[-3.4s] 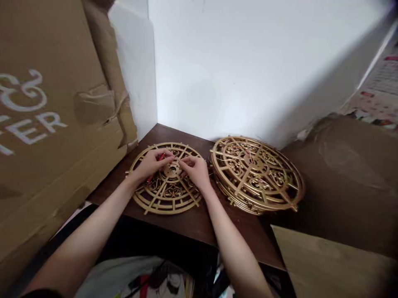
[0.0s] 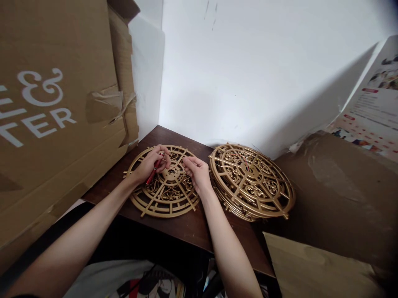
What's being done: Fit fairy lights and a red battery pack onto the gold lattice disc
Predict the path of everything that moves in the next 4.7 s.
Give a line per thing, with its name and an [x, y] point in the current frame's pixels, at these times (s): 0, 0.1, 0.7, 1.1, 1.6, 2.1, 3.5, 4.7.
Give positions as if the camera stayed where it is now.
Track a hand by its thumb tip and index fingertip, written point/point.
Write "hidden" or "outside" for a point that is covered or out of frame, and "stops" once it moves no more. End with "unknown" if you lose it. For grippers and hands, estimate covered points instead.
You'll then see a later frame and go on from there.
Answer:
red battery pack: [153, 172] [154, 171] [163, 172] [164, 173] [165, 172] [166, 173] [164, 177] [162, 169]
thin fairy light wire: [178, 161] [179, 162] [174, 160] [177, 161] [178, 162] [178, 163] [177, 164] [167, 167]
left hand: [165, 159]/[168, 155] [162, 159]/[164, 151] [174, 156]/[172, 155] [178, 165]/[177, 161] [178, 166]/[177, 161] [178, 167]/[178, 161] [178, 167]/[177, 162] [169, 155]/[164, 152]
right hand: [183, 160]/[184, 161] [183, 160]/[184, 159] [179, 162]/[177, 165] [179, 161]/[177, 163] [180, 160]/[178, 163] [180, 159]/[178, 164] [177, 161]/[175, 164] [170, 169]/[169, 170]

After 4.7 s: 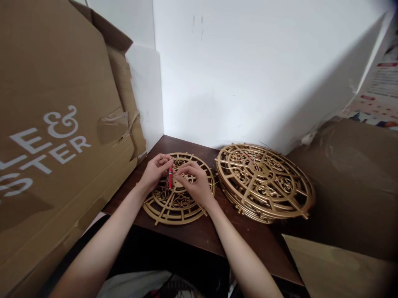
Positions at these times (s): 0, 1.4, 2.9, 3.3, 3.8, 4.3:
thin fairy light wire: [175, 175] [172, 181] [169, 185] stops
right hand: [177, 176]/[177, 177] [173, 184]/[173, 185] [169, 190]/[170, 194] [173, 187]/[175, 191] stops

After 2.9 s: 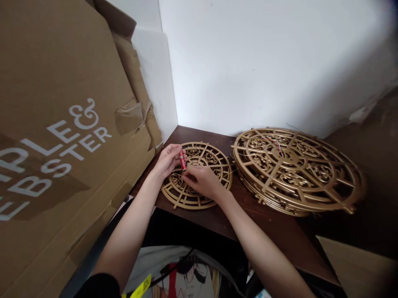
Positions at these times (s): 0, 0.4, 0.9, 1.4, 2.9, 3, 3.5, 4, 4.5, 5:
thin fairy light wire: [184, 172] [187, 172] [185, 175] [186, 173] [190, 163] [189, 165] [186, 175] stops
right hand: [183, 177]/[185, 181] [188, 174]/[190, 178] [188, 177]/[189, 180] [189, 176]/[191, 179] [199, 166]/[195, 162] [196, 167]/[193, 165] [186, 178]/[189, 180] [188, 178]/[189, 179] [188, 177]/[190, 178] [189, 173]/[190, 175]

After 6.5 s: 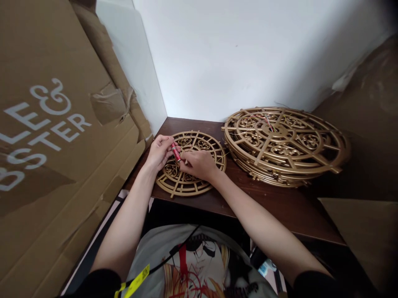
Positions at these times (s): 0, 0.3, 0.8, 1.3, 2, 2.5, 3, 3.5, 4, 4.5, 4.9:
thin fairy light wire: [180, 161] [178, 160] [177, 161] [178, 161] [178, 161] [174, 167] [176, 164] [176, 160] [173, 161] stops
right hand: [182, 160]/[185, 163] [181, 160]/[185, 164] [178, 162]/[184, 165] [179, 161]/[184, 164] [178, 161]/[183, 164] [174, 166]/[182, 167] [176, 164]/[181, 167] [177, 161]/[181, 166] [174, 163]/[179, 167] [172, 165]/[178, 167] [173, 166]/[180, 171]

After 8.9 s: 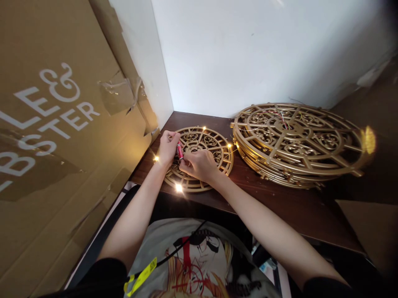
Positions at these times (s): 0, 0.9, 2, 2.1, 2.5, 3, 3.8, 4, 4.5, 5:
red battery pack: [180, 151] [173, 154] [178, 148] [177, 150] [182, 147] [184, 145] stops
thin fairy light wire: [182, 160] [190, 141] [200, 141] [199, 141] [204, 132] [202, 137] [205, 136] [202, 133] [197, 142] [197, 144]
left hand: [180, 134]/[175, 136] [182, 137]/[180, 137] [183, 135]/[182, 136] [188, 138]/[187, 139] [195, 152]/[193, 144] stops
right hand: [183, 161]/[187, 166] [196, 134]/[189, 143] [208, 126]/[204, 138] [209, 125]/[206, 136] [206, 129]/[209, 123] [214, 136]/[205, 138] [216, 135]/[214, 129] [212, 138]/[205, 134] [200, 144]/[194, 147] [205, 144]/[200, 147]

